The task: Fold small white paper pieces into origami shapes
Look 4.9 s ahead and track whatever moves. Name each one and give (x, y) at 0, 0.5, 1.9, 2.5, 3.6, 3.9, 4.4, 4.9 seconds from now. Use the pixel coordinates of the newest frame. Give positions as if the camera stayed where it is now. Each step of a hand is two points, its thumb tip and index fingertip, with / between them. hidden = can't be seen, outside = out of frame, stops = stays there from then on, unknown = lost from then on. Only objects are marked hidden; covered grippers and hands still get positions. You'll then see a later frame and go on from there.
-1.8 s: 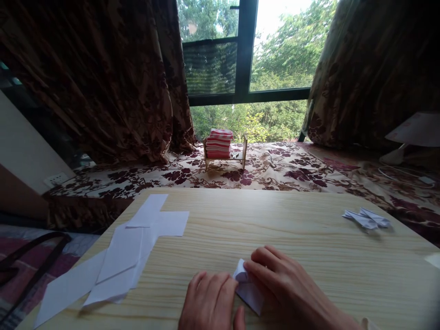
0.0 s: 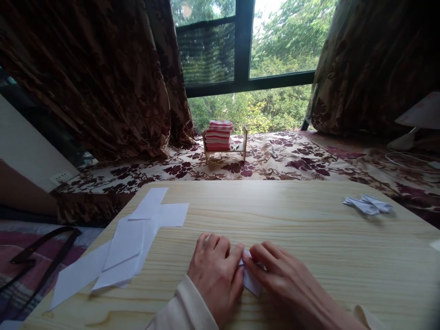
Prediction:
folded white origami paper: (250, 275) (246, 275) (246, 280) (248, 277) (245, 270) (250, 272) (248, 266) (253, 263)
left hand: (240, 266)/(246, 248) (239, 303)/(241, 275) outside/(246, 291) (245, 308)/(247, 271) (227, 271)/(236, 257) (242, 253)/(249, 261) (251, 307)/(259, 296) (250, 308)/(257, 288)
right hand: (252, 266)/(243, 263) (252, 270)/(248, 271) (259, 296)/(248, 294) (267, 307)/(251, 301) (260, 275)/(253, 263) (261, 276)/(257, 267) (260, 268)/(257, 260) (262, 245)/(277, 265)

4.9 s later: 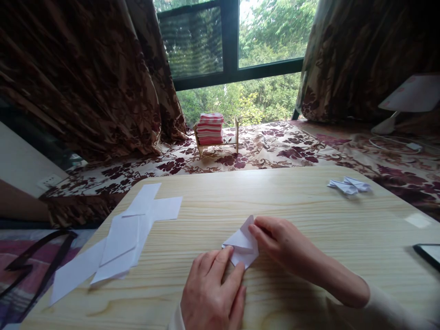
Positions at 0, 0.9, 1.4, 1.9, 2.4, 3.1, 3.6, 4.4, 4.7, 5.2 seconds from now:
folded white origami paper: (242, 244) (246, 242) (243, 239) (242, 247) (239, 254) (240, 255) (239, 255) (239, 258) (235, 262) (240, 262)
left hand: (239, 282)/(246, 265) (243, 270)/(244, 248) (232, 261)/(242, 241) (227, 245)/(231, 246) (222, 242)/(222, 217) (238, 279)/(243, 261) (239, 278)/(241, 256) (239, 278)/(243, 261) (210, 251)/(209, 251) (221, 254)/(230, 251)
right hand: (251, 227)/(264, 243) (252, 225)/(262, 241) (247, 245)/(261, 248) (252, 243)/(257, 250) (251, 251)/(258, 261) (246, 245)/(259, 259) (245, 247)/(248, 260) (245, 259)/(244, 264) (246, 260)/(250, 269) (247, 259)/(252, 269)

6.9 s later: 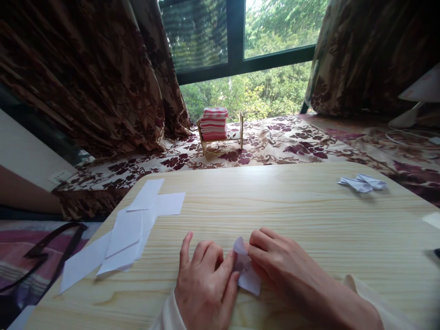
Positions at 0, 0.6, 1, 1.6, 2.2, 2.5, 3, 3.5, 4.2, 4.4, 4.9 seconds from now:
folded white origami paper: (245, 267) (243, 269) (242, 263) (241, 264) (241, 273) (240, 277) (242, 276) (241, 272) (242, 270) (241, 267) (242, 265)
left hand: (233, 268)/(239, 260) (229, 269)/(236, 261) (235, 261)/(235, 269) (225, 252)/(230, 265) (232, 273)/(237, 264) (233, 283)/(235, 271) (236, 284)/(236, 266) (234, 279)/(234, 267) (227, 283)/(236, 264) (238, 285)/(235, 263) (231, 276)/(237, 258)
right hand: (253, 260)/(253, 268) (250, 259)/(252, 269) (248, 250)/(254, 265) (247, 253)/(252, 268) (242, 268)/(253, 276) (250, 273)/(250, 273) (250, 268)/(247, 269) (238, 267)/(246, 268) (260, 271)/(251, 276) (255, 275)/(252, 281) (256, 265)/(254, 264)

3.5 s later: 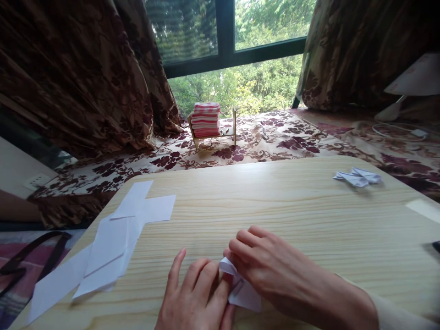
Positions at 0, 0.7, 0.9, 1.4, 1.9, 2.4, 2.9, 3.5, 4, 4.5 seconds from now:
folded white origami paper: (240, 285) (241, 286) (240, 281) (240, 279) (236, 286) (235, 283) (239, 279) stops
left hand: (232, 296)/(232, 279) (225, 301)/(234, 277) (237, 303)/(233, 276) (229, 293)/(234, 270) (224, 296)/(231, 277) outside/(238, 292) (260, 329)/(243, 279) (258, 322)/(242, 277) (258, 322)/(241, 280) (257, 324)/(243, 282)
right hand: (236, 279)/(245, 280) (262, 287)/(252, 292) (255, 290)/(252, 297) (256, 278)/(254, 277) (245, 286)/(247, 290) (248, 285)/(243, 286) (256, 288)/(246, 286) (250, 268)/(244, 272) (247, 280)/(232, 274) (253, 274)/(241, 276)

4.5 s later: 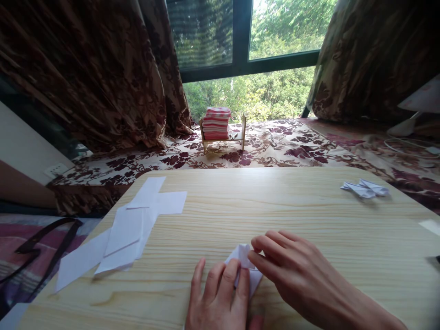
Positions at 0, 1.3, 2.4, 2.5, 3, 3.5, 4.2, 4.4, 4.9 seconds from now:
folded white origami paper: (245, 267) (243, 266) (239, 260) (239, 262) (240, 265) (241, 270) (245, 272) (245, 269) (243, 267)
left hand: (262, 307)/(249, 272) (263, 316)/(247, 276) (262, 303)/(248, 270) (263, 302)/(247, 269) (266, 309)/(249, 271) (258, 318)/(245, 276) (256, 315)/(245, 271) (259, 309)/(246, 273) (259, 308)/(246, 271)
right hand: (261, 262)/(249, 264) (252, 279)/(240, 266) (251, 276)/(250, 277) (252, 281)/(247, 277) (251, 279)/(244, 274) (255, 282)/(242, 277) (272, 255)/(249, 257) (252, 257)/(246, 260) (249, 265)/(249, 272)

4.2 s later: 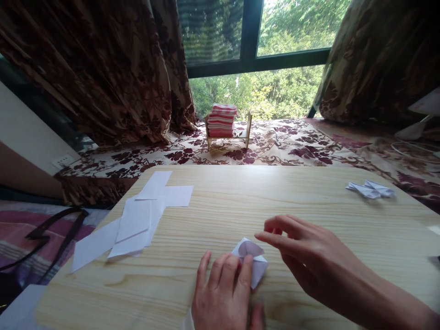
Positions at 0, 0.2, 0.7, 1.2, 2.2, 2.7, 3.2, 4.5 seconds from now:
folded white origami paper: (251, 260) (251, 258) (249, 257) (248, 258) (247, 262) (255, 266) (251, 266) (255, 268)
left hand: (262, 299)/(251, 260) (264, 294)/(252, 262) (264, 293)/(252, 260) (262, 291)/(251, 261) (241, 270)/(245, 258) (238, 271)/(245, 259) (235, 275)/(244, 259) (236, 275)/(246, 259)
right hand: (279, 245)/(256, 247) (258, 247)/(253, 250) (255, 255)/(255, 261) (253, 259)/(253, 262) (256, 259)/(254, 265) (262, 255)/(256, 261) (261, 261)/(254, 268) (266, 254)/(264, 267)

